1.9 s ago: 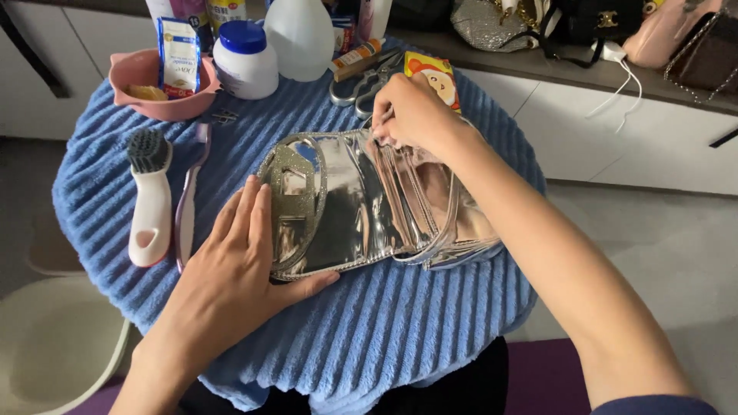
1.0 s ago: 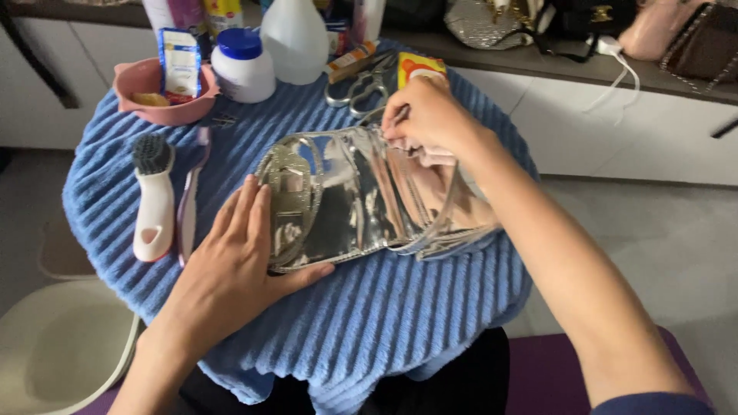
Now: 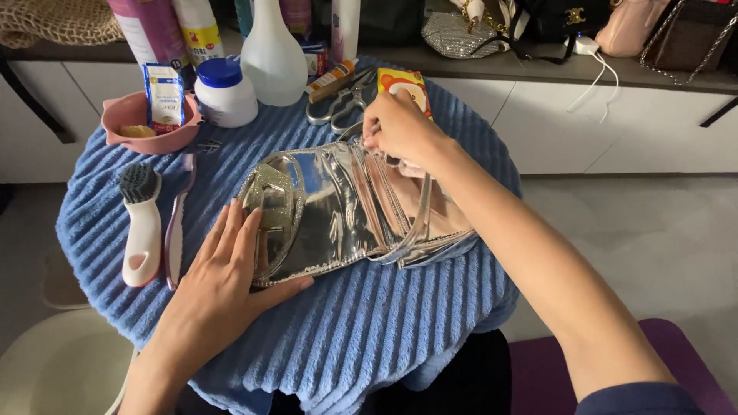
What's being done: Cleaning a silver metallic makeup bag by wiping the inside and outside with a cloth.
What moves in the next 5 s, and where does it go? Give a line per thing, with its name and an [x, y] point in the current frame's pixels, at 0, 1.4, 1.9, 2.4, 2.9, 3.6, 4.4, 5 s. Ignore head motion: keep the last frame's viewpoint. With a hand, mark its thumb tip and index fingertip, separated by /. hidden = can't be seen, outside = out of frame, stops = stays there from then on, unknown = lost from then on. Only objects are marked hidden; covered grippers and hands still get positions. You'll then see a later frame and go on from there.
small pale pink cloth: [401, 164] [404, 191] [403, 212] [398, 215] [385, 184] [363, 155] [381, 157] [388, 182]
right hand: [376, 138]/[369, 141] [387, 175]/[384, 174] [398, 203]/[388, 208] [393, 212]/[385, 208] [371, 174]/[365, 173] [349, 142]/[346, 147] [365, 147]/[359, 143] [380, 164]/[378, 169]

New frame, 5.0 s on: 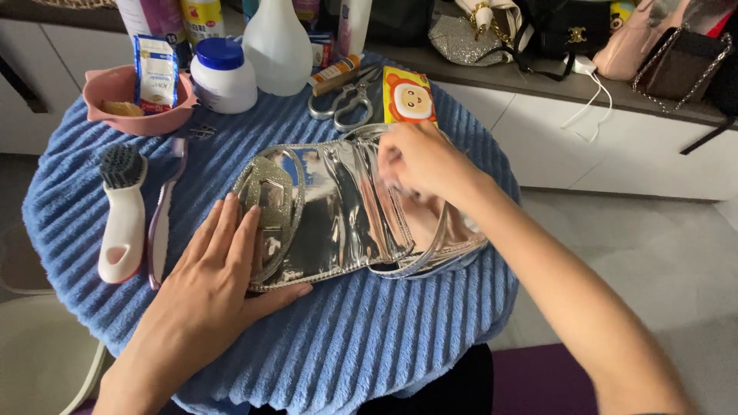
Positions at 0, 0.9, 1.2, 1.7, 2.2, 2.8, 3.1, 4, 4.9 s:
silver metallic bag: [360, 207] [356, 209] [355, 205] [355, 207] [354, 206] [355, 206] [353, 207] [376, 208] [361, 203]
small pale pink cloth: [399, 187] [382, 169] [382, 175] [395, 179] [394, 225] [384, 157] [394, 209] [559, 230] [410, 173]
left hand: [305, 296]/[249, 216] [304, 292]/[258, 203] [289, 278]/[260, 199] [293, 283]/[261, 210] [294, 283]/[262, 213] [294, 281]/[263, 211] [291, 284]/[261, 214] [380, 246]/[333, 223] [364, 277]/[363, 242]
right hand: [393, 167]/[391, 172] [367, 161]/[368, 161] [369, 161]/[369, 171] [369, 166]/[369, 172] [383, 211]/[386, 218] [364, 139]/[365, 141] [378, 199]/[379, 204] [549, 152]/[537, 135] [410, 178]/[398, 175]

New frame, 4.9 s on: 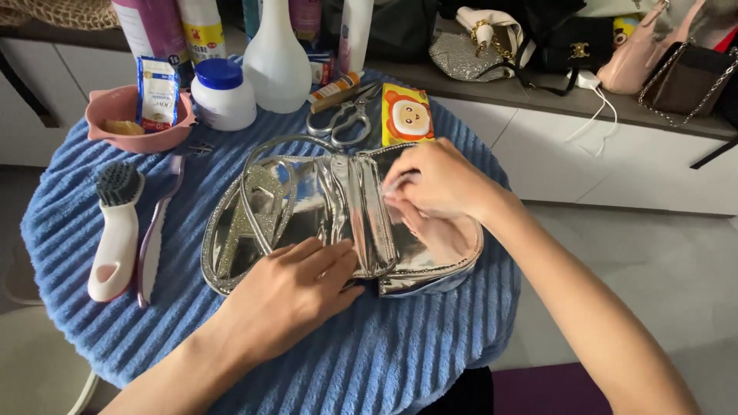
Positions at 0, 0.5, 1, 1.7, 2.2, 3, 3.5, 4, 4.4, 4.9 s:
small pale pink cloth: [401, 186] [410, 222] [403, 204] [441, 254] [458, 248] [511, 255] [510, 252] [455, 182] [491, 247] [473, 257]
left hand: [351, 291]/[350, 256] [336, 293]/[345, 264] [339, 290]/[346, 263] [337, 295]/[344, 264] [336, 294]/[345, 263] [329, 299]/[344, 264] [315, 300]/[351, 257] [322, 301]/[352, 256] [315, 306]/[362, 259] [320, 308]/[367, 266]
right hand: [401, 190]/[389, 187] [412, 228]/[402, 231] [406, 211]/[388, 211] [450, 267]/[423, 264] [467, 262]/[438, 257] [523, 246]/[478, 232] [474, 225]/[466, 224] [469, 180]/[441, 180] [504, 257]/[464, 246] [495, 261]/[453, 267]

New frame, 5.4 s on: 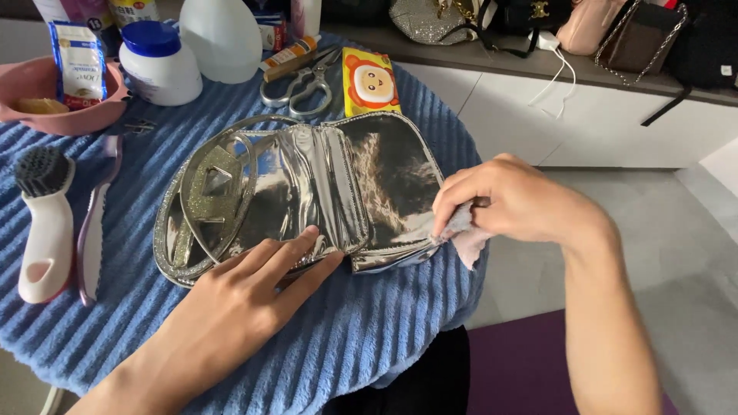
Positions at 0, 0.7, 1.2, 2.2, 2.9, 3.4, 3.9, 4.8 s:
small pale pink cloth: [462, 231] [440, 220] [466, 226] [385, 214] [385, 227] [414, 214] [461, 217] [373, 221]
right hand: [489, 221]/[442, 231] [436, 204]/[412, 223] [493, 211]/[450, 235] [397, 214]/[375, 227] [396, 231]/[369, 240] [422, 212]/[393, 218] [484, 205]/[446, 219] [384, 226]/[374, 220]

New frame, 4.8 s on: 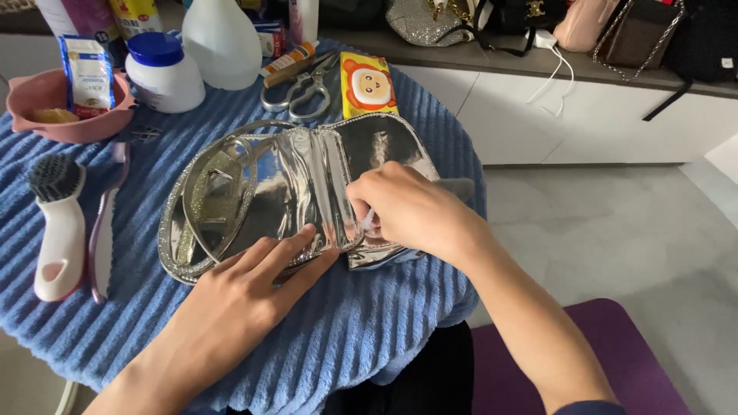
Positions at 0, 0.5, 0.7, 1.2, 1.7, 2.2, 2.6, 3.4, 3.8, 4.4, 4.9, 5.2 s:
small pale pink cloth: [368, 220] [381, 217] [398, 214] [390, 201] [387, 209] [399, 207] [388, 233] [380, 184] [384, 218] [381, 201] [386, 209] [372, 186]
left hand: [282, 292]/[331, 246] [284, 296]/[329, 247] [282, 296]/[327, 248] [281, 296]/[327, 248] [285, 300]/[331, 250] [325, 287]/[329, 268] [341, 277]/[330, 265] [339, 302]/[344, 259] stops
right hand: [379, 225]/[369, 219] [389, 229]/[367, 228] [375, 210]/[361, 203] [381, 201]/[369, 202] [392, 222]/[368, 216] [387, 206]/[370, 202] [393, 247]/[374, 244] [378, 189]/[359, 179] [401, 228]/[365, 233] [384, 215]/[359, 210] [393, 224]/[366, 215] [375, 197]/[353, 191]

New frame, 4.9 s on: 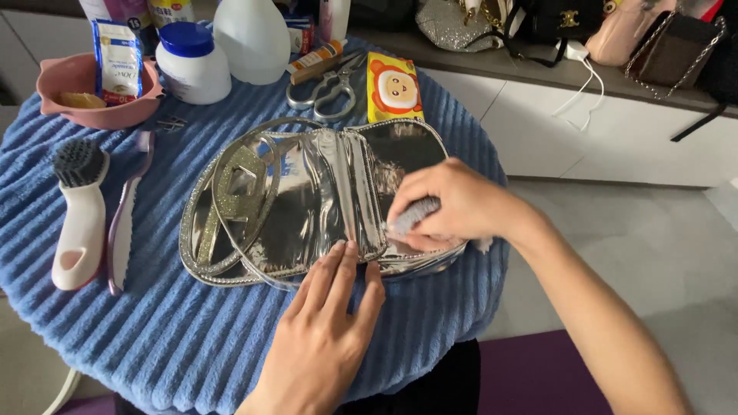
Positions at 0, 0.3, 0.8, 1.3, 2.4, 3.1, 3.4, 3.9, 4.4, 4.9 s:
silver metallic bag: [327, 202] [326, 203] [327, 204] [328, 205] [330, 205] [330, 207] [327, 205] [330, 204] [331, 207] [338, 213]
small pale pink cloth: [414, 214] [402, 190] [406, 205] [400, 190] [374, 126] [372, 128] [354, 124] [370, 123] [390, 132] [395, 167]
left hand: [363, 308]/[371, 266] [364, 308]/[371, 266] [362, 313]/[370, 266] [365, 312]/[372, 266] [368, 311]/[373, 266] [367, 312]/[374, 266] [368, 310]/[374, 266] [368, 310]/[373, 264] [386, 310]/[375, 263] [387, 314]/[377, 271]
right hand: [420, 231]/[393, 220] [404, 201]/[382, 194] [408, 220]/[389, 204] [402, 203]/[382, 187] [372, 134]/[366, 119] [371, 130]/[356, 127] [354, 125]/[337, 122] [379, 126]/[355, 121] [406, 135]/[381, 132] [409, 170]/[386, 161]

